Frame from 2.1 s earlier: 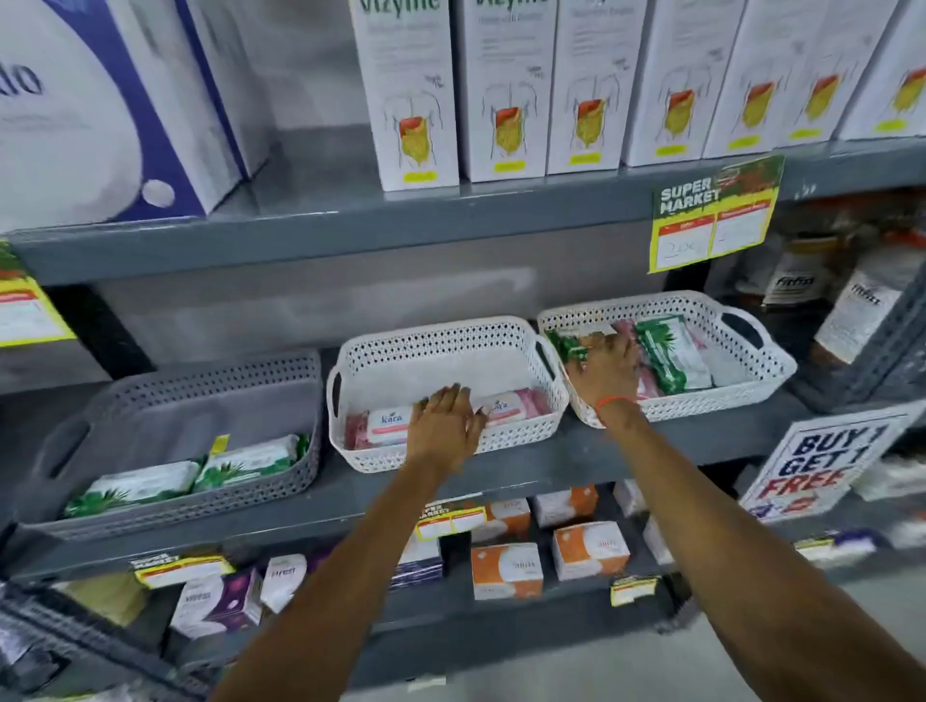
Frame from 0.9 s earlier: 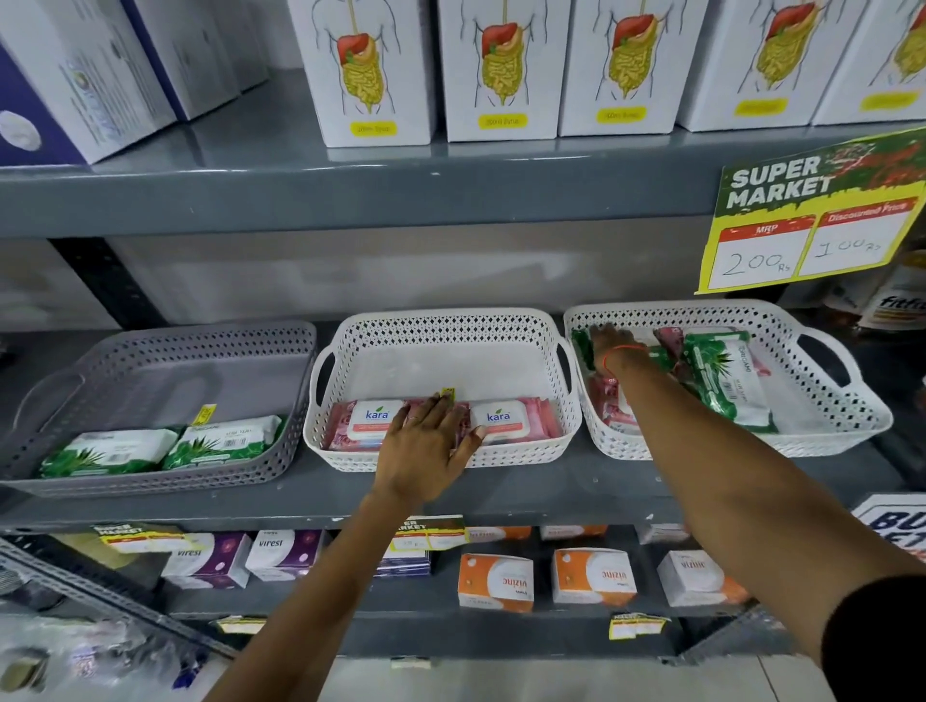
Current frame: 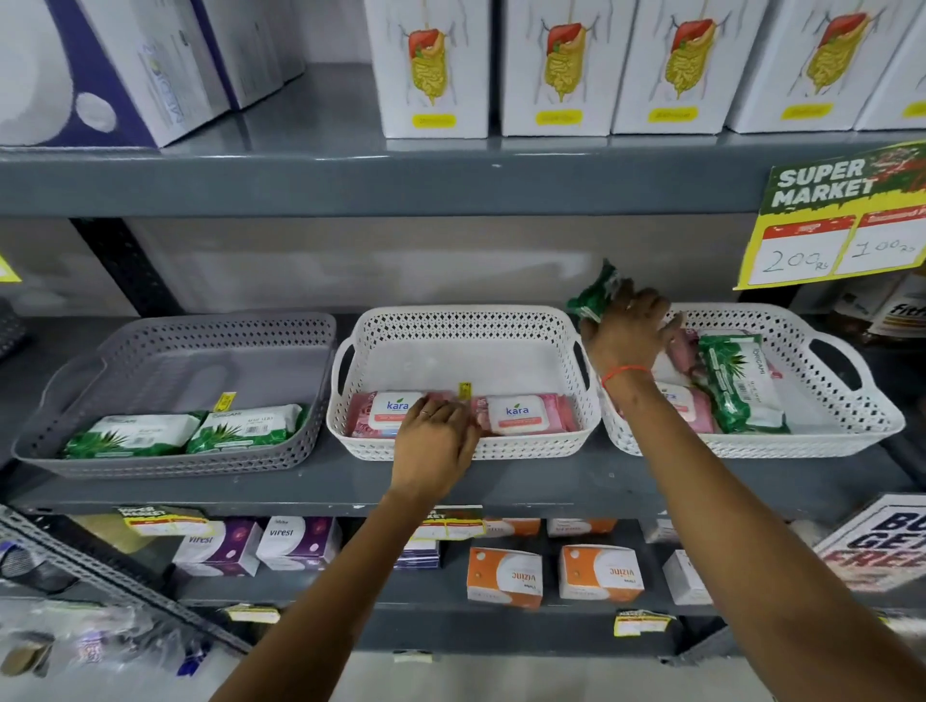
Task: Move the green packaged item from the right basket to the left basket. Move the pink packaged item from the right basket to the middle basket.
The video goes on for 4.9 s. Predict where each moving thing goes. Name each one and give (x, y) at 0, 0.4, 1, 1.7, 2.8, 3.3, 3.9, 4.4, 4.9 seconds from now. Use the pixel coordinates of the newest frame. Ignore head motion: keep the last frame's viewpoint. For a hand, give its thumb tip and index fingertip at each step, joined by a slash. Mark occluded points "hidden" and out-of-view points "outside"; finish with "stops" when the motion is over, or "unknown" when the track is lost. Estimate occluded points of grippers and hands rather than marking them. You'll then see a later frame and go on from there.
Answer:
green wet wipes pack: (602, 301) (406, 306) (179, 363) (117, 412) (136, 403) stops
green wet wipes pack: (741, 382) (741, 382) (741, 382) (741, 382) (741, 382) (741, 374) (714, 330) (358, 311) (229, 405)
left hand: (470, 420)/(459, 420) (306, 422)/(288, 394) (140, 432)/(126, 417) (139, 433)/(131, 417) (456, 416)/(433, 381) (526, 417)/(500, 385) (526, 414)/(503, 376) (308, 441)/(264, 411) (264, 459)/(227, 431)
right hand: (587, 325)/(625, 295) (382, 327)/(426, 295) (173, 388)/(194, 342) (133, 405)/(128, 383) (508, 302)/(515, 294) (720, 366)/(765, 360) (676, 356)/(736, 318) (348, 346)/(364, 293) (232, 415)/(227, 393)

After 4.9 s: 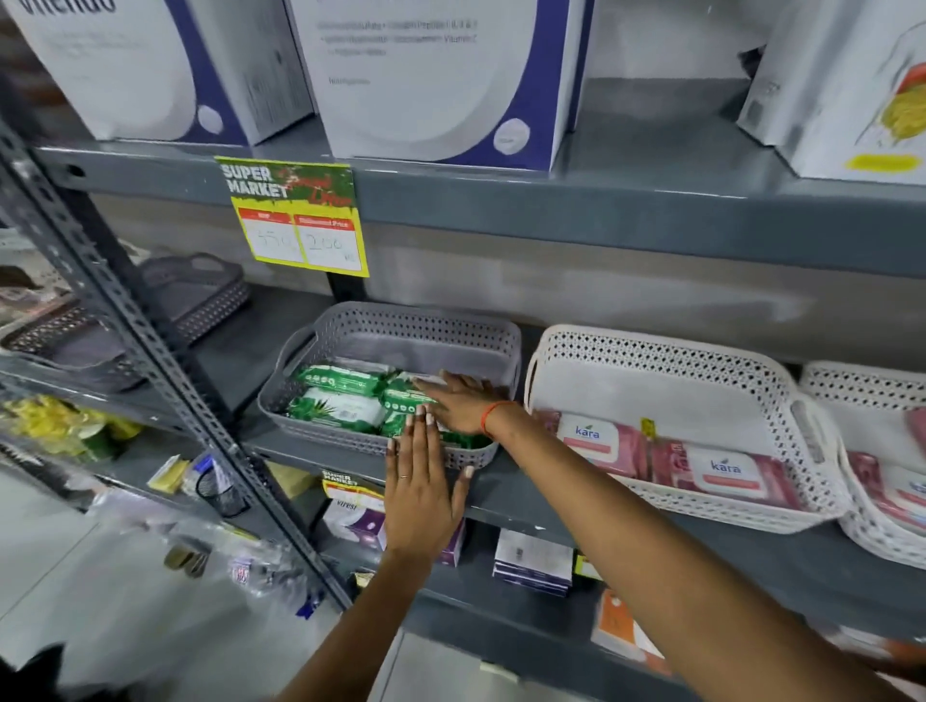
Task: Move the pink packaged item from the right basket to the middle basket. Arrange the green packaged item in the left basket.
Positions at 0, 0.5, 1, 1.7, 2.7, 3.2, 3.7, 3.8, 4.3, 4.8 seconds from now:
pink Kara wipes pack: (896, 489) (896, 489) (914, 494) (777, 367) (595, 406) stops
pink Kara wipes pack: (917, 428) (917, 428) (917, 428) (917, 428) (917, 428) outside outside outside (692, 437) (733, 436)
left hand: (460, 459)/(425, 423) (533, 445)/(502, 413) (638, 470)/(603, 436) (630, 459)/(580, 418) (788, 487)/(741, 415) (820, 497)/(750, 423) (763, 493)/(700, 460) (733, 488)/(679, 457) (656, 489)/(624, 437) (565, 428)/(541, 390)
right hand: (425, 407)/(417, 384) (549, 362)/(549, 348) (865, 465)/(901, 428) (754, 395)/(788, 341) (830, 379)/(827, 368) outside (922, 470)/outside (900, 455)/outside (736, 445)/(730, 404) (577, 351)/(580, 346)

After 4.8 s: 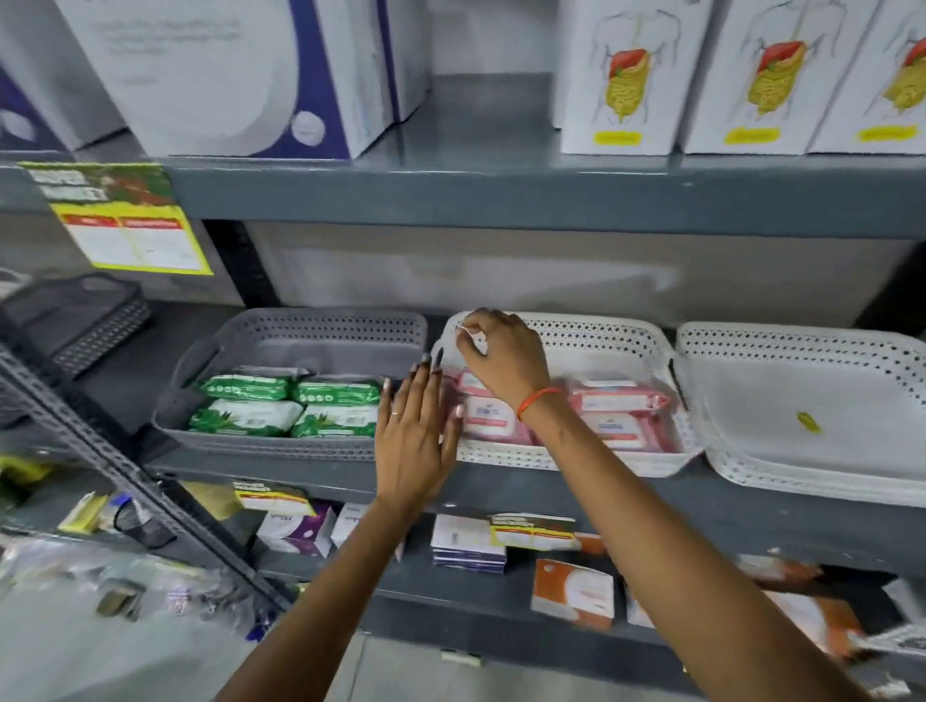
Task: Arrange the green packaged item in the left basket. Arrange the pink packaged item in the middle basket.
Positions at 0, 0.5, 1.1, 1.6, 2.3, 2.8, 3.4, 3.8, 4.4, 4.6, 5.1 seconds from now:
green wet wipes pack: (246, 386) (260, 385) (274, 362) stops
green wet wipes pack: (339, 391) (339, 391) (339, 391) (349, 389) (351, 368) (360, 368) stops
pink Kara wipes pack: (477, 384) (477, 384) (477, 384) (477, 384) (477, 384) (477, 384) (477, 368) (485, 367) (488, 367) (489, 366) (497, 366)
left hand: (453, 405)/(434, 373) (233, 391)/(219, 377) (226, 403)/(215, 380) (228, 405)/(217, 381) (228, 404)/(218, 378) (382, 420)/(363, 378) (465, 428)/(439, 382) (467, 429)/(440, 383) (467, 429)/(441, 381) (469, 429)/(442, 381) (541, 435)/(510, 391)
right hand: (461, 332)/(467, 327) (262, 380)/(281, 356) (278, 378)/(270, 349) (338, 398)/(349, 368) (356, 386)/(344, 348) (447, 339)/(464, 330) (476, 381)/(482, 352) (472, 393)/(516, 365) (497, 382)/(482, 351) (493, 380)/(487, 348) (644, 365)/(646, 356)

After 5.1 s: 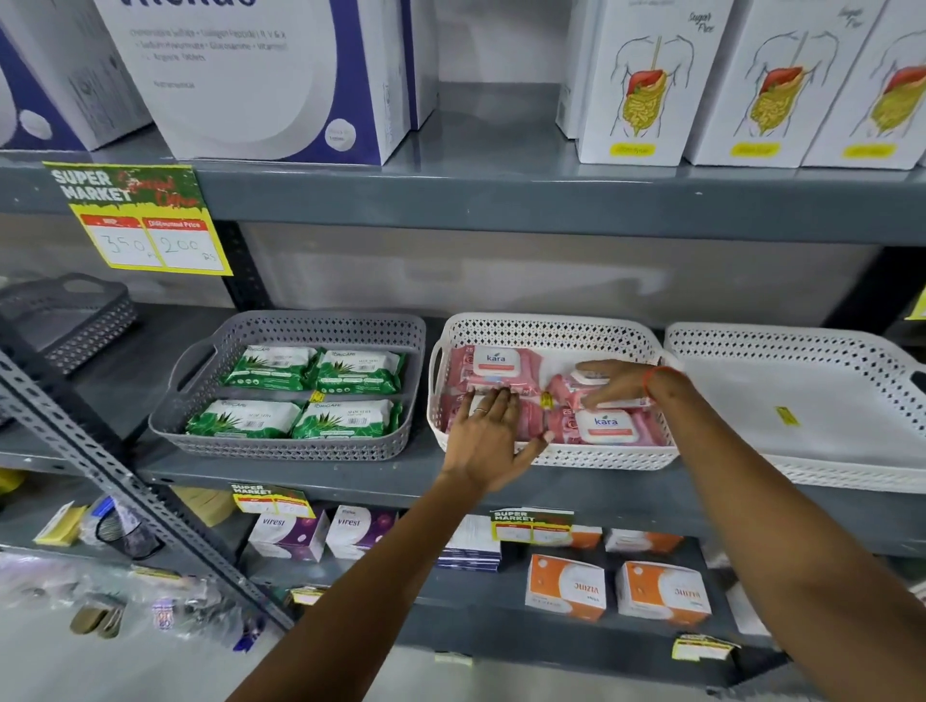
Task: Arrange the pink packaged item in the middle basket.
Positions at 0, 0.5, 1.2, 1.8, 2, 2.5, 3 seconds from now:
pink Kara wipes pack: (599, 389) (585, 374) (594, 374) stops
left hand: (544, 432)/(511, 390) (544, 433)/(508, 392) (344, 363)/(343, 345) (301, 394)/(298, 361) (295, 385)/(294, 360) (464, 345)/(460, 348) (525, 403)/(507, 367)
right hand: (639, 364)/(640, 355) (567, 402)/(582, 352) (379, 342)/(383, 335) (318, 389)/(342, 359) (324, 382)/(343, 357) (509, 354)/(517, 349) (561, 393)/(563, 362)

